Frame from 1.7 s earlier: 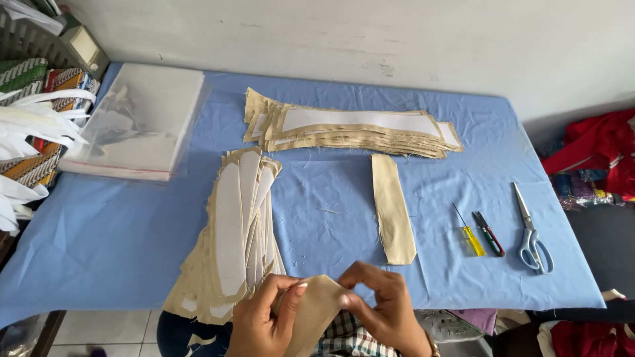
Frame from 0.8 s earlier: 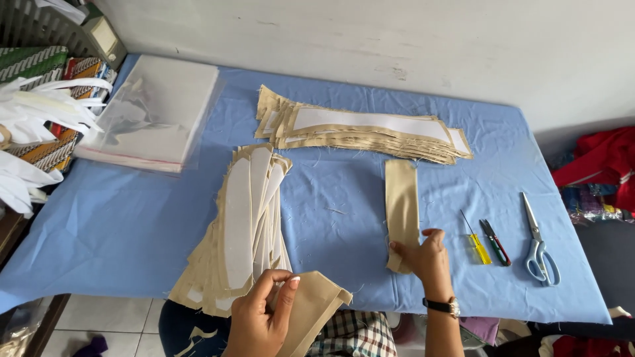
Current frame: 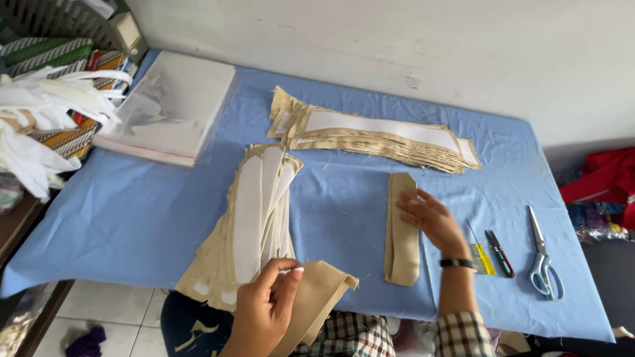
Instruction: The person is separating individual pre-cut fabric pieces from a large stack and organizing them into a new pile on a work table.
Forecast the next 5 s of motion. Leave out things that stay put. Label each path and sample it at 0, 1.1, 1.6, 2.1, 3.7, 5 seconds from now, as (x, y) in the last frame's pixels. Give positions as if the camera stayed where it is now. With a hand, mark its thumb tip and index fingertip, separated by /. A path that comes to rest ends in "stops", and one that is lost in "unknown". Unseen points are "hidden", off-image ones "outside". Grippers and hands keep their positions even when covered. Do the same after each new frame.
beige fabric collar piece: (403, 230) (409, 219) (409, 219) (409, 219) hidden hidden
beige fabric collar piece: (314, 305) (344, 270) (346, 276) (327, 300) (404, 222) (424, 217)
beige collar piece with white interfacing: (247, 220) (247, 220) (247, 220) (247, 220) (243, 223) (282, 265)
left hand: (299, 277)/(300, 279) (283, 277)/(277, 285) (271, 278)/(272, 281) (278, 280)/(281, 267) (229, 280)/(215, 265) (301, 316)/(296, 296)
right hand: (413, 205)/(415, 190) (415, 252)/(409, 263) (417, 270)/(412, 283) (370, 321)/(369, 309) (392, 242)/(416, 240) (346, 297)/(335, 301)

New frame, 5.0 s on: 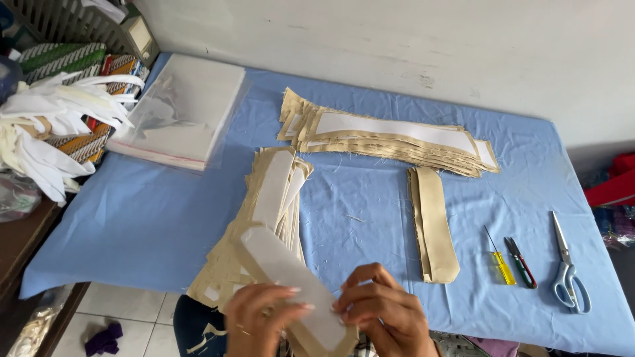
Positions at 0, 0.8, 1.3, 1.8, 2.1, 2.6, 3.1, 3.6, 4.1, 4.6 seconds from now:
beige collar piece with white interfacing: (293, 286) (329, 311) (325, 307) (351, 328) (370, 345) (353, 329) (349, 322) (351, 341) (360, 331) (357, 326)
left hand: (312, 333)/(307, 310) outside/(348, 340) (352, 348)/(354, 338) (365, 341)/(382, 318) (362, 348)/(378, 316) (354, 314)/(369, 299) (345, 303)/(344, 296) (353, 336)/(325, 350) (354, 326)/(354, 333) (350, 301)/(345, 327)
right hand: (360, 318)/(348, 319) (401, 323)/(404, 330) (388, 327)/(378, 326) (404, 315)/(390, 317) (398, 316)/(385, 316) outside/(380, 308) (368, 299)/(354, 293) (363, 316)/(361, 332) (357, 282)/(368, 310) (369, 288)/(343, 281)

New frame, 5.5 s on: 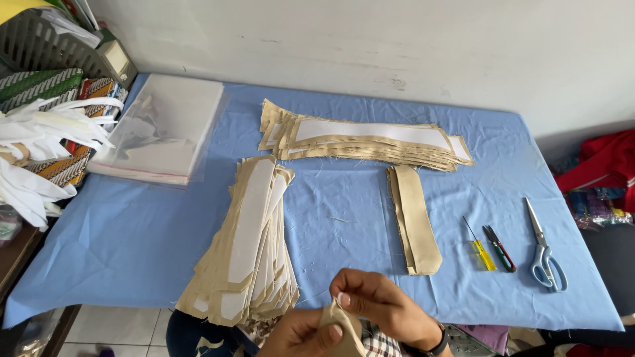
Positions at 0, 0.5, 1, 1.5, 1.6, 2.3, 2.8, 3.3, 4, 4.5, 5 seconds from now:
beige collar piece with white interfacing: (342, 331) (341, 324) (323, 311) (326, 311) (325, 310) (325, 282) (321, 279) (340, 314) (344, 321) (333, 319) (330, 334)
left hand: (341, 325)/(355, 340) (347, 326)/(331, 344) (320, 293)/(320, 303) (334, 299)/(307, 293) (341, 303)/(316, 268) (244, 322)/(249, 314) (257, 273)/(192, 240) (323, 314)/(335, 281) (333, 319)/(346, 282) (318, 295)/(328, 284) (322, 296)/(328, 314)
right hand: (340, 295)/(337, 305) (318, 279)/(341, 300) (349, 276)/(332, 276) (349, 296)/(348, 301) (350, 295)/(350, 302) (384, 268)/(398, 253) (379, 276)/(417, 266) (353, 300)/(355, 295) (365, 295)/(352, 279) (358, 279)/(347, 277) (344, 324)/(350, 326)

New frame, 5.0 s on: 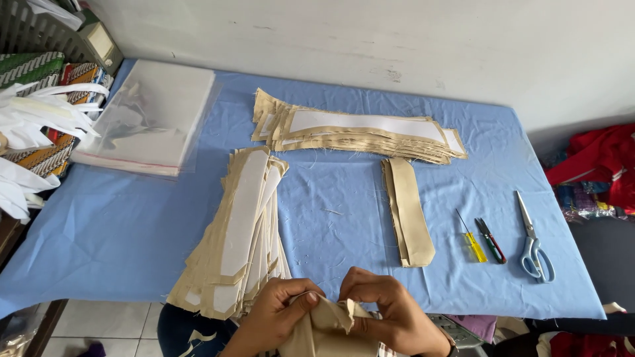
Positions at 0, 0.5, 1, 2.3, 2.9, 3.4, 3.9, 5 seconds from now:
beige collar piece with white interfacing: (325, 329) (316, 319) (343, 301) (329, 325) (330, 325) (328, 319) (334, 292) (326, 306)
left hand: (318, 291)/(324, 308) (311, 277)/(314, 285) (312, 288)/(310, 302) (323, 267)/(323, 281) (320, 279)/(329, 288) (319, 269)/(322, 273) (314, 285)/(317, 273) (319, 274)/(312, 289)
right hand: (341, 319)/(346, 321) (347, 294)/(349, 305) (365, 266)/(365, 275) (338, 294)/(343, 319) (337, 288)/(353, 316) (333, 288)/(349, 316) (325, 291)/(327, 293) (329, 301)/(329, 309)

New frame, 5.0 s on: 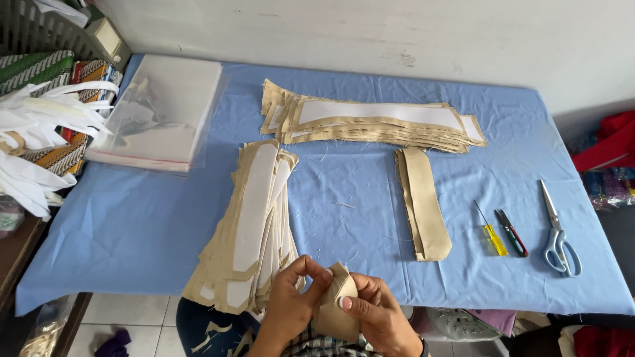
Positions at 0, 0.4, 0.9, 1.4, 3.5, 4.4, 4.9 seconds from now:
beige collar piece with white interfacing: (337, 305) (341, 295) (341, 301) (343, 314) (411, 186) stops
left hand: (330, 272)/(323, 287) (334, 298)/(335, 278) (330, 290)/(337, 286) (336, 285)/(338, 280) (210, 290)/(210, 280) (232, 285)/(216, 264) (231, 286)/(217, 267)
right hand: (340, 301)/(340, 308) (346, 286)/(333, 284) (346, 291)/(354, 289) (361, 302)/(364, 283) (444, 216)/(465, 218) (515, 313)/(510, 315) (513, 324)/(517, 320)

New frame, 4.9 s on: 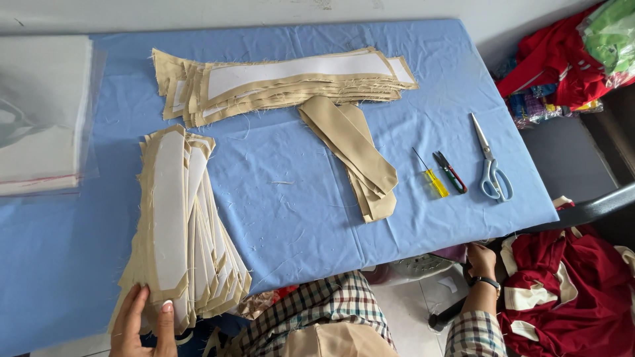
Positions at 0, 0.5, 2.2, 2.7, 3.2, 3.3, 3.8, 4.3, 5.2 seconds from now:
beige collar piece with white interfacing: (169, 212) (169, 212) (89, 266) (173, 291) (268, 320) (255, 324) (275, 293) (253, 301) (272, 303)
left hand: (168, 303)/(145, 287) (174, 302)/(145, 286) (78, 332)/(72, 329) unknown
right hand: (464, 250)/(467, 244) (490, 234)/(486, 228) (485, 248)/(487, 243) (519, 260)/(537, 260) (346, 294)/(324, 235) (296, 309)/(282, 275) (286, 267)/(287, 252) (258, 290)/(258, 260) (268, 268)/(266, 275)

